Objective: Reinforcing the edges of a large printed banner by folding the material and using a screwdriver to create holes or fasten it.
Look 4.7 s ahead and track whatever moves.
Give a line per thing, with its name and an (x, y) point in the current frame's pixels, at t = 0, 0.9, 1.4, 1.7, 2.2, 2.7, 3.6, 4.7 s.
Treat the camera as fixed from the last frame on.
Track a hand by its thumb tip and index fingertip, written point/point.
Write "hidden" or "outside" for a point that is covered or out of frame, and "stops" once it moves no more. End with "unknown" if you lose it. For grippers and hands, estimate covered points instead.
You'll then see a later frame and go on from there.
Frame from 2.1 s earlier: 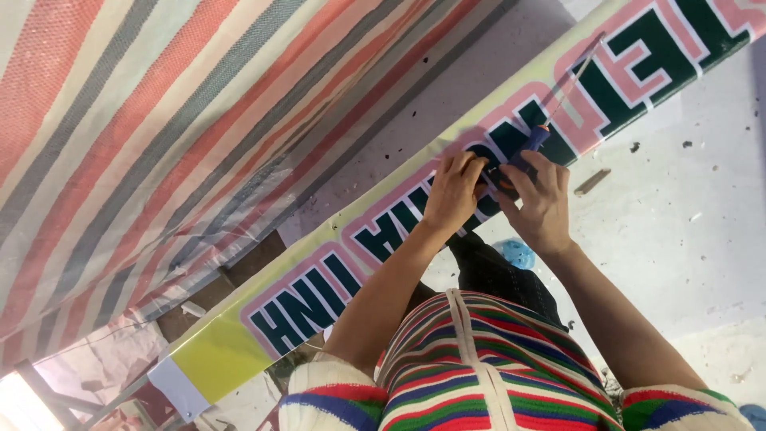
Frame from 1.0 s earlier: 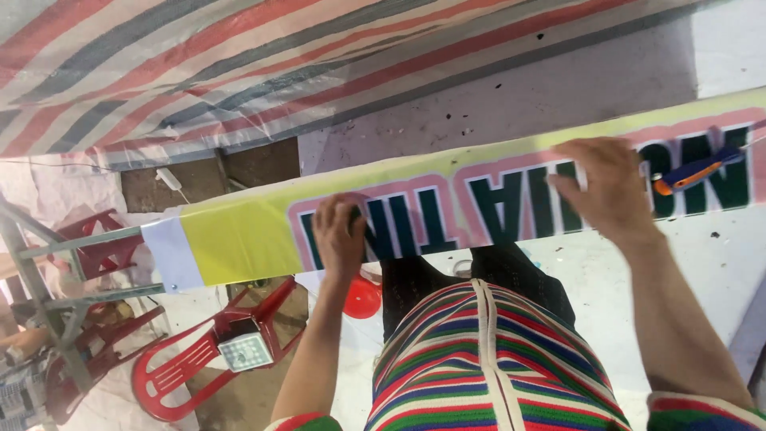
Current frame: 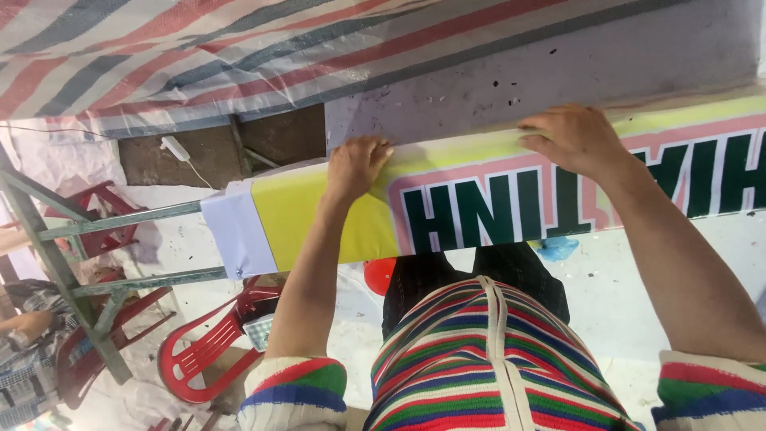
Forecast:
yellow printed banner: (503, 194) (500, 199) (501, 200) (527, 196) (547, 191) stops
left hand: (391, 152)/(385, 143) (356, 166)/(358, 172) (398, 154)/(401, 139) (500, 149)/(502, 138) (524, 128)/(513, 138) (522, 124)/(513, 131) (534, 141)/(534, 125) (509, 144)/(510, 142)
right hand: (522, 140)/(523, 127) (461, 147)/(464, 139) (539, 120)/(533, 112) (623, 114)/(615, 108) (596, 112)/(600, 117) (594, 121)/(594, 118) (590, 133)/(583, 120) (541, 140)/(541, 139)

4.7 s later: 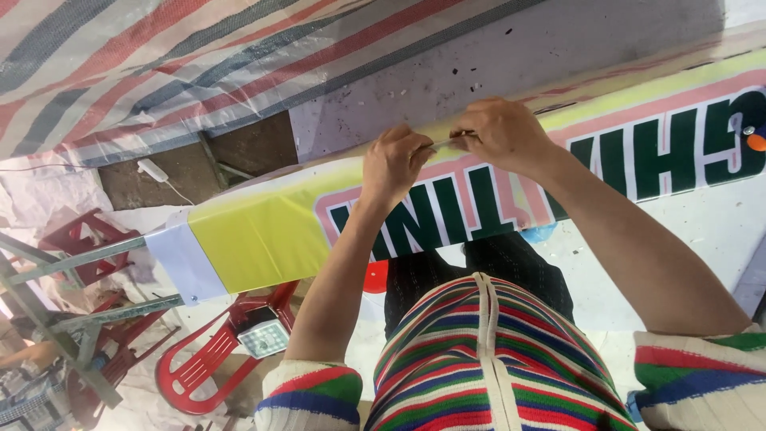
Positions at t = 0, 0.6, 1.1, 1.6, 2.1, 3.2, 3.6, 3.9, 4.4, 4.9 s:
yellow printed banner: (473, 194) (466, 197) (461, 198) (461, 200) (458, 199) (402, 204) (383, 211) (375, 213) (372, 210) (368, 210)
left hand: (429, 150)/(429, 148) (400, 159)/(397, 155) (399, 158)/(398, 158) (382, 163)/(380, 160) (371, 166)/(373, 158) (284, 184)/(289, 175) (302, 190)/(297, 185) (293, 178)/(290, 185) (290, 176)/(291, 179) (289, 186)/(286, 178)
right hand: (461, 143)/(462, 141) (439, 146)/(439, 141) (432, 147)/(433, 145) (431, 144)/(437, 145) (407, 154)/(408, 149) (341, 172)/(344, 162) (306, 182)/(321, 167) (305, 180)/(315, 168) (306, 181)/(309, 165) (307, 186)/(308, 169)

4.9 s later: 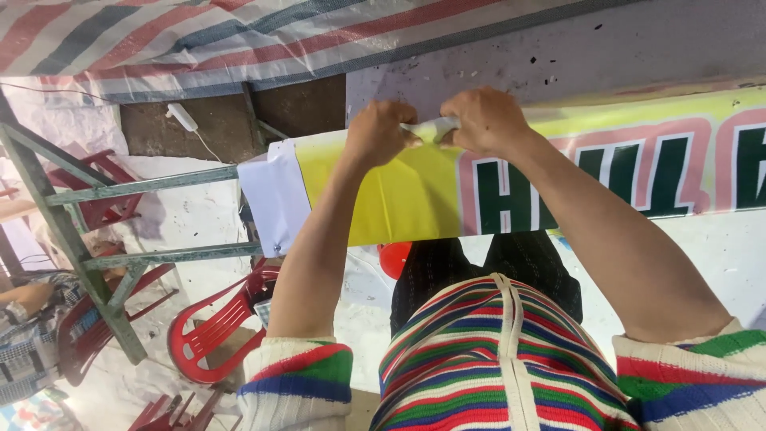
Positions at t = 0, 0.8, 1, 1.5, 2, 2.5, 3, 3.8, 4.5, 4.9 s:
yellow printed banner: (509, 177) (503, 179) (489, 178) (492, 173) (548, 171) (608, 173) (656, 164) (675, 166) stops
left hand: (415, 138)/(414, 129) (300, 141)/(304, 135) (281, 156)/(285, 145) (309, 143)/(308, 124) (445, 111)/(447, 117) (568, 126)/(570, 117) (654, 117)/(650, 106) (666, 109)/(655, 121) (687, 112)/(678, 114) (689, 104)/(670, 115)
right hand: (444, 140)/(443, 122) (464, 130)/(464, 120) (445, 129)/(444, 125) (507, 117)/(511, 111) (594, 107)/(591, 82) (733, 104)/(733, 89) (725, 110)/(726, 92) (717, 109)/(715, 93) (723, 99)/(720, 99) outside

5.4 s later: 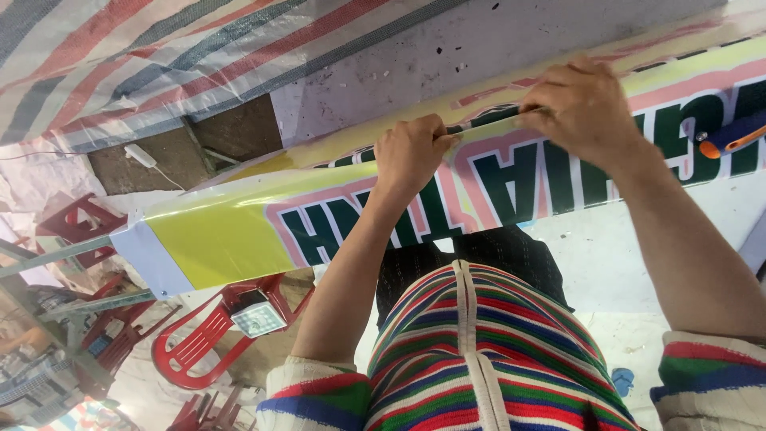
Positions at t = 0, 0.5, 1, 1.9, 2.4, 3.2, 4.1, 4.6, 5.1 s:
yellow printed banner: (461, 183) (454, 186) (448, 187) (414, 196) (403, 199) (396, 202) (391, 203) (404, 198) (408, 196)
left hand: (454, 132)/(440, 144) (425, 133)/(416, 147) (429, 135)/(416, 144) (371, 155)/(362, 167) (324, 168)/(319, 174) (343, 165)/(341, 170) (366, 157)/(359, 161) (356, 156)/(358, 167) (355, 156)/(352, 163)
right hand: (520, 115)/(530, 104) (508, 112)/(521, 109) (465, 123)/(473, 116) (445, 134)/(450, 118) (435, 131)/(446, 131) (409, 145)/(416, 129) (394, 141)/(390, 145) (433, 135)/(442, 127) (413, 136)/(422, 138)

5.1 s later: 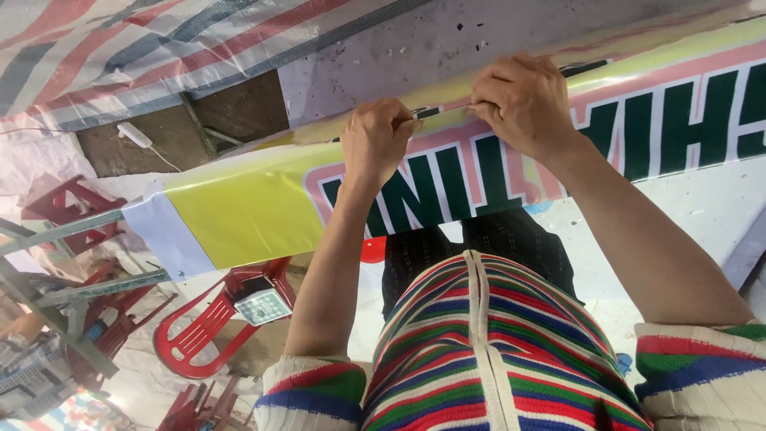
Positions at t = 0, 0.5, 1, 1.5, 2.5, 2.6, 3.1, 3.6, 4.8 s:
yellow printed banner: (461, 168) (459, 171) (460, 166) (472, 166) (498, 164) (500, 165) (503, 161) (504, 160) (540, 152)
left hand: (406, 122)/(403, 130) (409, 122)/(404, 126) (447, 109)/(438, 118) (443, 112)/(439, 120) (495, 101)/(486, 105) (493, 100)/(484, 106) (491, 103)/(485, 105) (488, 104)/(484, 107) (534, 88)/(532, 88)
right hand: (467, 102)/(480, 103) (462, 108)/(482, 105) (469, 106)/(481, 103) (526, 93)/(541, 80) (522, 83)/(518, 89) (518, 85)/(518, 88) (551, 93)/(565, 75) (546, 74)/(557, 74) (630, 55)/(626, 52)

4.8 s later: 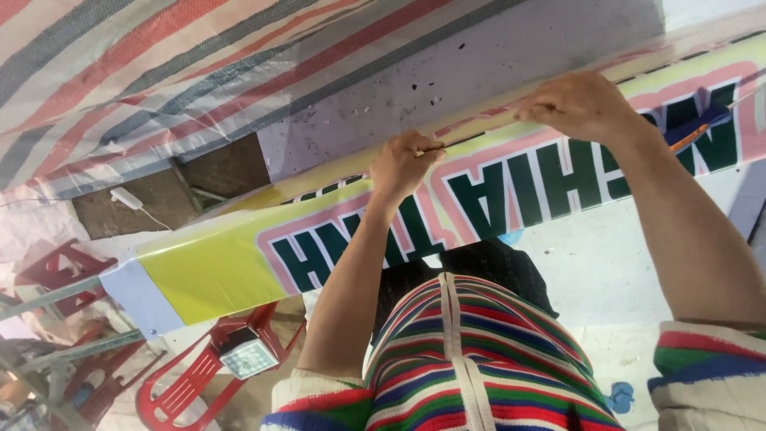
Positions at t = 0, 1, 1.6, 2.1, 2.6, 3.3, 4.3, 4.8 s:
yellow printed banner: (461, 198) (487, 189) (461, 189) (455, 193) (499, 177) (477, 185) (428, 207) (423, 209)
blue and orange screwdriver: (706, 123) (706, 123) (706, 123) (706, 123) (724, 125) (717, 126) (648, 130) (648, 130)
left hand: (443, 147)/(443, 146) (436, 152)/(435, 146) (413, 155)/(417, 143) (424, 158)/(419, 147) (409, 157)/(405, 150) (413, 152)/(412, 152) (422, 152)/(428, 148) (420, 153)/(428, 150)
right hand: (518, 116)/(520, 111) (453, 119)/(466, 130) (562, 227)/(564, 225) (494, 267)/(494, 263) (661, 155)/(668, 156) (632, 160)/(633, 160) (450, 156)/(440, 151) (445, 156)/(444, 154)

